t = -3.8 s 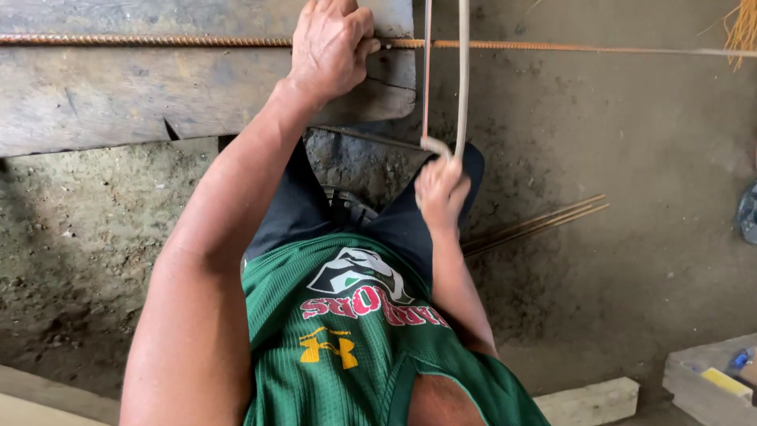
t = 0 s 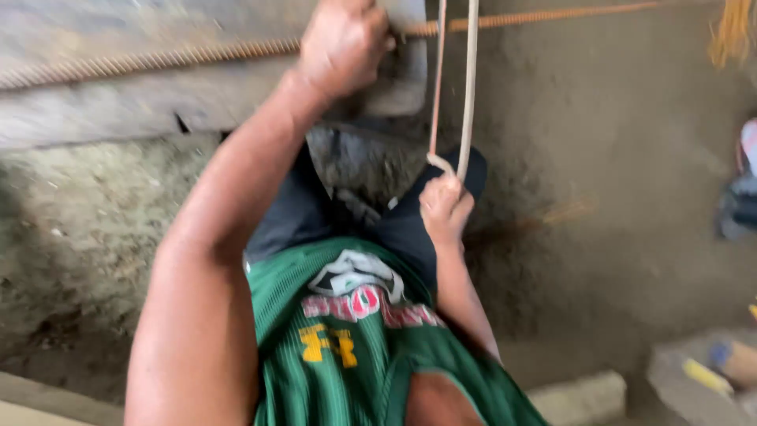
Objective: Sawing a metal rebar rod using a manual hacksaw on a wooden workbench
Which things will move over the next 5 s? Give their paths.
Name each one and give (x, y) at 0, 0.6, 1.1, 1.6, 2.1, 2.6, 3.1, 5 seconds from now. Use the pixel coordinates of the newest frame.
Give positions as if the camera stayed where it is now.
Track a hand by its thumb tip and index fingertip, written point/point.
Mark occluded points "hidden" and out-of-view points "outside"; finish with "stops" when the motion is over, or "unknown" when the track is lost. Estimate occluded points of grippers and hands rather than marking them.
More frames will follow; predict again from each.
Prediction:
hacksaw with bent rebar frame: (471, 73) (460, 99) (450, 92) (448, 92) (448, 107) (454, 131) (460, 120) (457, 80)
left hand: (390, 53)/(374, 49) (399, 65)/(374, 36) (397, 59)/(383, 32) (395, 57)/(378, 25) (392, 58)/(383, 36) (394, 55)/(381, 39) (394, 56)/(374, 39) (376, 52)/(353, 48)
right hand: (444, 200)/(450, 201) (455, 195)/(451, 218) (447, 206)/(425, 215) (441, 205)/(428, 219) (445, 217)/(438, 230) (441, 237)/(442, 258) (453, 224)/(446, 250) (442, 151)/(434, 144)

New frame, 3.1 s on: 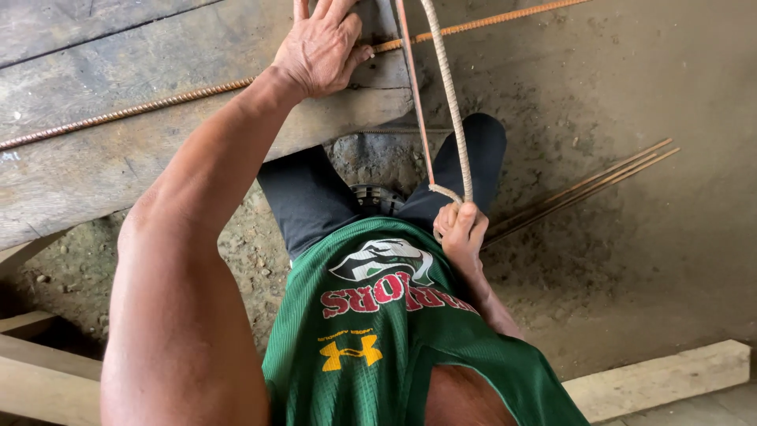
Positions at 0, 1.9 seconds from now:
hacksaw with bent rebar frame: (451, 95) (439, 53)
left hand: (369, 48)/(346, 38) (353, 48)/(329, 51)
right hand: (461, 202)/(460, 228) (440, 129)/(430, 124)

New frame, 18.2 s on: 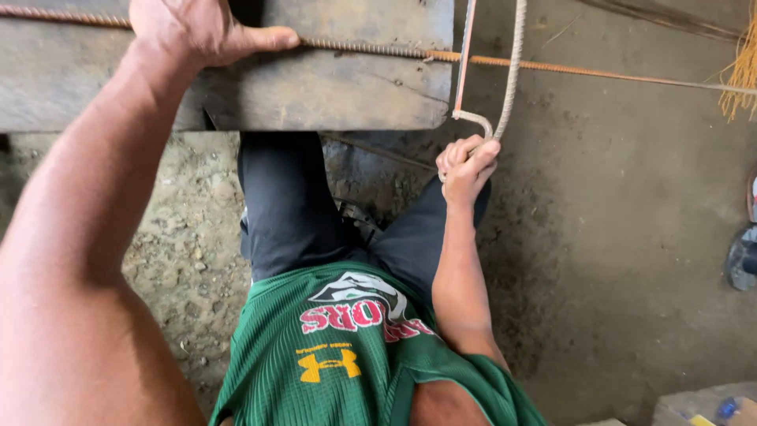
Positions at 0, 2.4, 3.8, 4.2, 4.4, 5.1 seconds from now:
hacksaw with bent rebar frame: (517, 50) (497, 118) (515, 17) (500, 148) (497, 61) (466, 46)
right hand: (493, 144)/(464, 167) (460, 232)/(450, 249) (476, 135)/(459, 144) (475, 263)/(455, 271) (473, 182)/(462, 184) (440, 144)/(431, 151)

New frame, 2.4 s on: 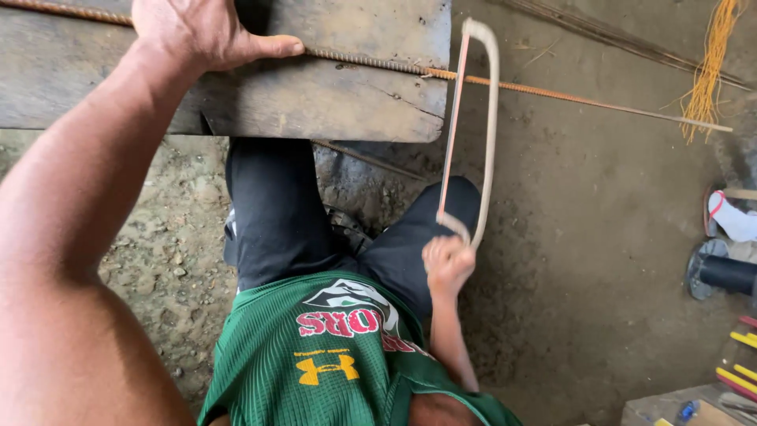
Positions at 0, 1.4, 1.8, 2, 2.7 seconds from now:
hacksaw with bent rebar frame: (491, 136) (512, 42) (492, 164) (490, 80) (462, 65)
right hand: (454, 244)/(443, 261) (472, 151)/(455, 159) (466, 275)/(446, 282) (465, 195)/(454, 197) (435, 158)/(425, 164)

